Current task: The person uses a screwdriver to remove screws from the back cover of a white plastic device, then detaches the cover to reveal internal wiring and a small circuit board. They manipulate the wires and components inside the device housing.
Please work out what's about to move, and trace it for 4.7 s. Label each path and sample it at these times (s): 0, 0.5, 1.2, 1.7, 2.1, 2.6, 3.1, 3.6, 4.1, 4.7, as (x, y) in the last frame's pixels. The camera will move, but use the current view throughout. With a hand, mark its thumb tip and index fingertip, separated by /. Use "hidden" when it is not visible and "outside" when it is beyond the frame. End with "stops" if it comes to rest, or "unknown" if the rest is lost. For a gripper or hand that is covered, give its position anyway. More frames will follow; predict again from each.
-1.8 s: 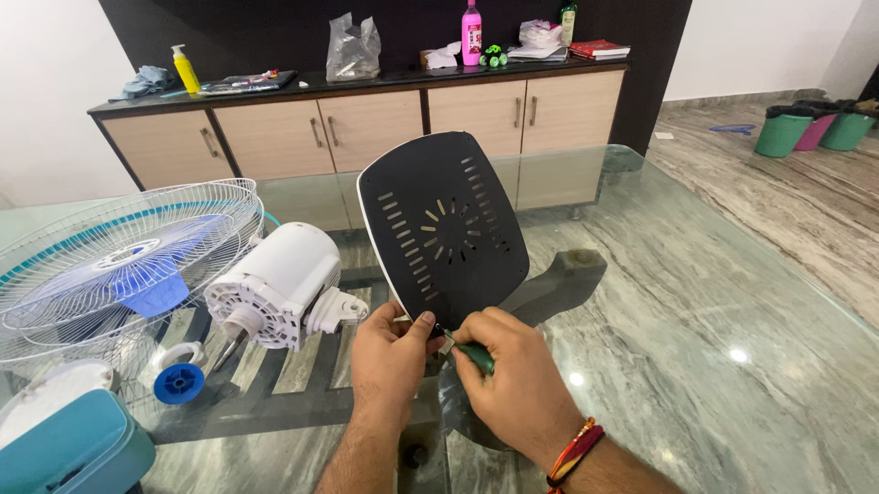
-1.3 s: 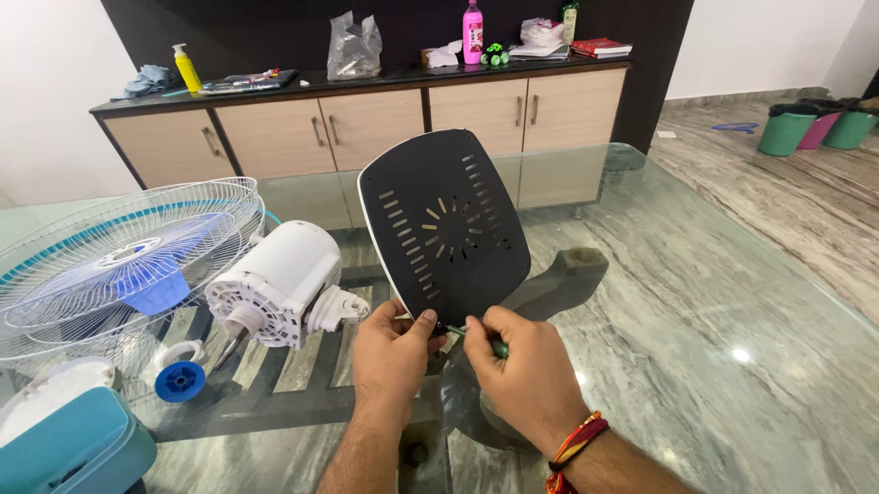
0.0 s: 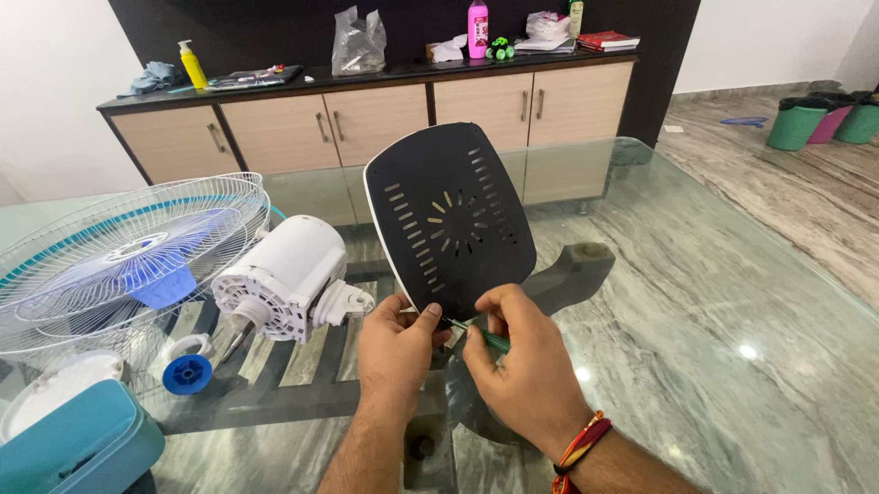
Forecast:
right hand: (466, 331)/(476, 311) (470, 334)/(482, 342) (472, 327)/(478, 346) (468, 333)/(481, 350) (468, 338)/(495, 355) (484, 317)/(503, 363) (462, 333)/(481, 336) (475, 320)/(502, 357) (475, 326)/(488, 334) (469, 337)/(476, 324)

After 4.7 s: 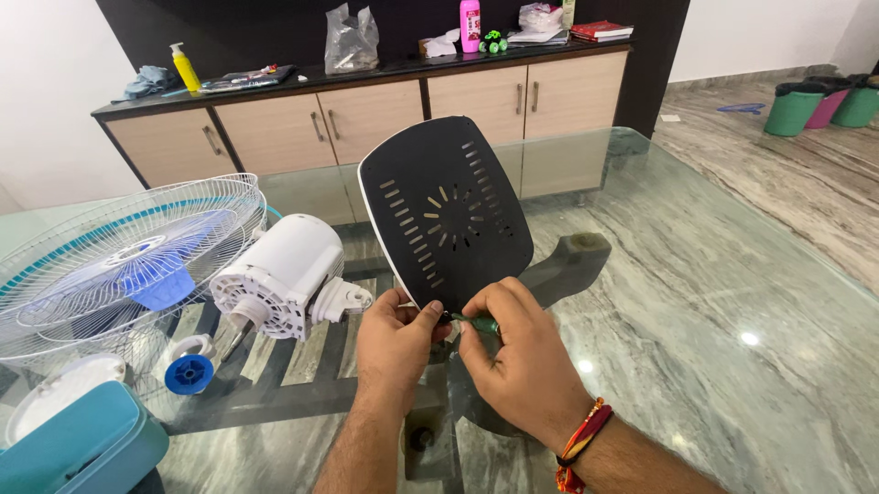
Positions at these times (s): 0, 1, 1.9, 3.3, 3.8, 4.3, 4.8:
green-handled screwdriver: (481, 324) (493, 324) (501, 337) (495, 338) (490, 341) (501, 339) (501, 342)
left hand: (437, 304)/(431, 297) (434, 304)/(430, 295) (437, 305)/(433, 298) (447, 308)/(434, 299) (466, 302)/(468, 290) (440, 296)/(437, 298) (62, 399)/(50, 399)
right hand: (464, 328)/(472, 316) (475, 312)/(482, 336) (507, 355)/(502, 337) (475, 321)/(478, 318) (483, 306)/(479, 306) (470, 325)/(472, 322) (475, 319)/(478, 315)

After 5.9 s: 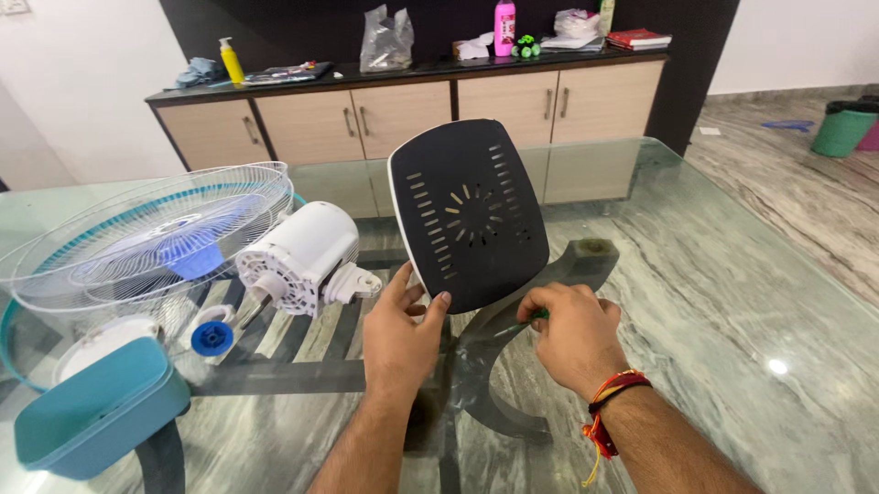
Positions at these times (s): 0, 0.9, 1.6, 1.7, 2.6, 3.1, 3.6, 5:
black vented cover plate: (470, 214) (453, 226) (453, 224) (452, 223) (453, 225) (453, 225) (449, 228) (458, 231)
white plastic fan base housing: (398, 220) (376, 224) (376, 222) (374, 223) (374, 222) (376, 223) (370, 224) (379, 227)
green-handled screwdriver: (534, 317) (536, 287) (520, 286) (521, 287) (530, 283) (531, 285) (563, 293) (568, 296)
left hand: (445, 299)/(409, 261) (394, 274)/(404, 266) (399, 276)/(409, 271) (398, 273)/(408, 268) (379, 272)/(405, 265) (380, 272)/(408, 265) (367, 271)/(405, 267) (427, 274)/(385, 240)
right hand: (536, 326)/(521, 327) (525, 292)/(517, 277) (515, 297)/(523, 287) (514, 296)/(523, 288) (528, 295)/(528, 276) (527, 296)/(526, 281) (565, 308)/(560, 296) (558, 311)/(567, 283)

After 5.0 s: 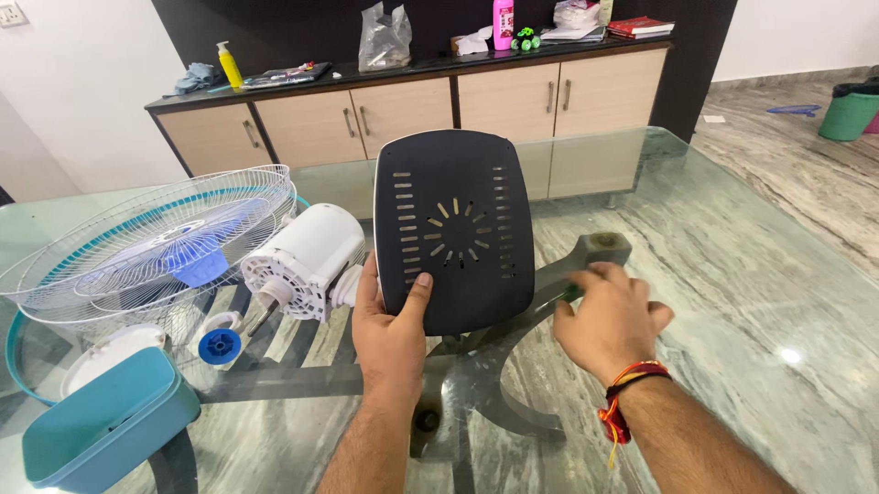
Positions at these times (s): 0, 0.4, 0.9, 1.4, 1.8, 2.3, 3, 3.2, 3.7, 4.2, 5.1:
black vented cover plate: (456, 232) (461, 223) (459, 243) (458, 245) (459, 246) (462, 245) (447, 247) (449, 248) (460, 250) (458, 249) (465, 250)
white plastic fan base housing: (376, 229) (386, 218) (367, 233) (365, 232) (366, 233) (370, 231) (352, 231) (354, 233) (362, 234) (360, 233) (370, 234)
green-handled screwdriver: (570, 294) (564, 300) (521, 277) (502, 298) (493, 300) (499, 304) (496, 311) (496, 309) (496, 318) (499, 301) (500, 307)
left hand: (426, 276)/(383, 243) (439, 289)/(400, 253) (422, 279)/(395, 256) (352, 271)/(363, 269) (353, 272)/(370, 268) (372, 262)/(404, 262) (357, 266)/(386, 254) (359, 264)/(386, 251) (342, 268)/(371, 267) (348, 269)/(378, 260) (361, 270)/(393, 257)
right hand: (561, 310)/(569, 281) (566, 301)/(559, 299) (524, 290)/(515, 273) (492, 305)/(493, 298) (495, 312)/(496, 297) (497, 315)/(497, 304) (491, 314)/(487, 308) (493, 308)/(485, 302) (508, 306)/(497, 315) (507, 295)/(500, 293) (517, 305)/(502, 302)

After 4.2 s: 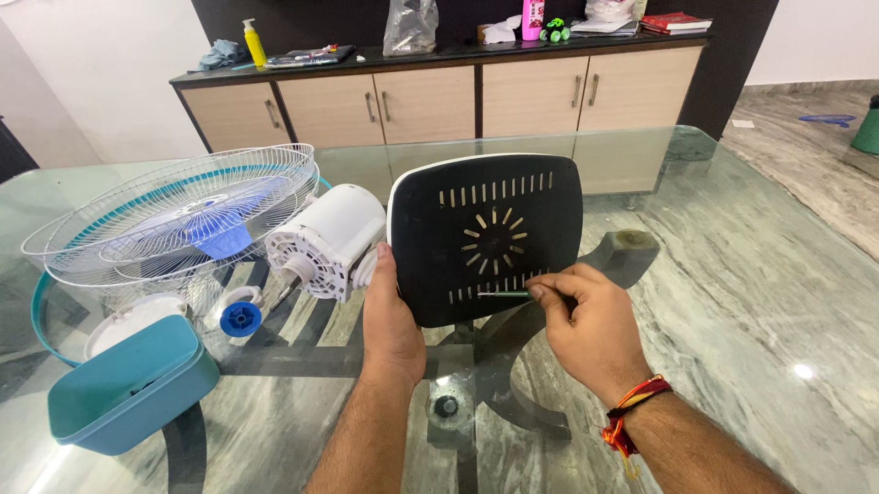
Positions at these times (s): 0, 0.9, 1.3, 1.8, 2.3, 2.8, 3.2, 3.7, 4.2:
black vented cover plate: (488, 239) (492, 241) (491, 240) (492, 240) (500, 240) (502, 239) (511, 239) (567, 304) (582, 310)
white plastic fan base housing: (390, 217) (399, 218) (397, 218) (398, 217) (407, 218) (408, 215) (419, 218) (486, 216) (484, 231)
green-handled screwdriver: (527, 294) (527, 300) (524, 306) (503, 321) (484, 324) (491, 340) (496, 320) hidden hidden
left hand: (378, 252)/(406, 245) (391, 253)/(421, 243) (390, 253)/(420, 240) (389, 252)/(421, 239) (400, 257)/(413, 252) (400, 251)/(420, 252) (397, 250)/(411, 257) (390, 248)/(419, 241) (428, 258)/(420, 268)
right hand: (536, 288)/(529, 286) (545, 299)/(529, 295) (523, 306)/(520, 309) (497, 321)/(497, 314) (475, 333)/(484, 342) (472, 336)/(488, 319) (494, 326)/(484, 332) (499, 319)/(489, 310) (581, 339)/(559, 319)

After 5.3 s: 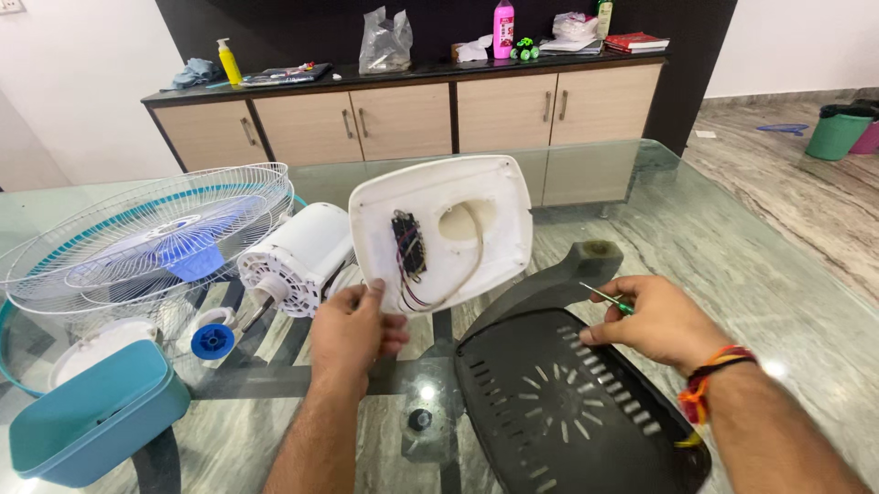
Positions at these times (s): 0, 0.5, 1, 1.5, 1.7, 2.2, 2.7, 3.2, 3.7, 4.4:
black vented cover plate: (566, 402) (580, 365) (579, 324) (659, 290) (672, 291) stops
white plastic fan base housing: (441, 233) (441, 227) (441, 227) (441, 227) (441, 227) (439, 233) (463, 245) (487, 259) (465, 239) (477, 244)
green-handled screwdriver: (615, 303) (596, 291) (539, 310) (618, 289) (543, 292) (551, 299) (536, 299) (535, 295) (541, 271) (562, 264)
left hand: (376, 285)/(380, 293) (455, 294)/(454, 297) (478, 329)/(475, 309) (457, 301)/(457, 298) (437, 287)/(436, 284) (373, 285)/(347, 249) (410, 305)/(404, 271) (414, 270)/(395, 228) (405, 302)/(381, 272) (435, 318)/(422, 285)
right hand: (580, 336)/(591, 305) (595, 301)/(603, 320) (520, 344)/(564, 349) (601, 332)/(620, 316) (523, 315)/(553, 319) (548, 312)/(561, 322) (532, 299)/(530, 291) (527, 298)/(520, 281) (545, 279)/(539, 273) (563, 267)/(564, 258)

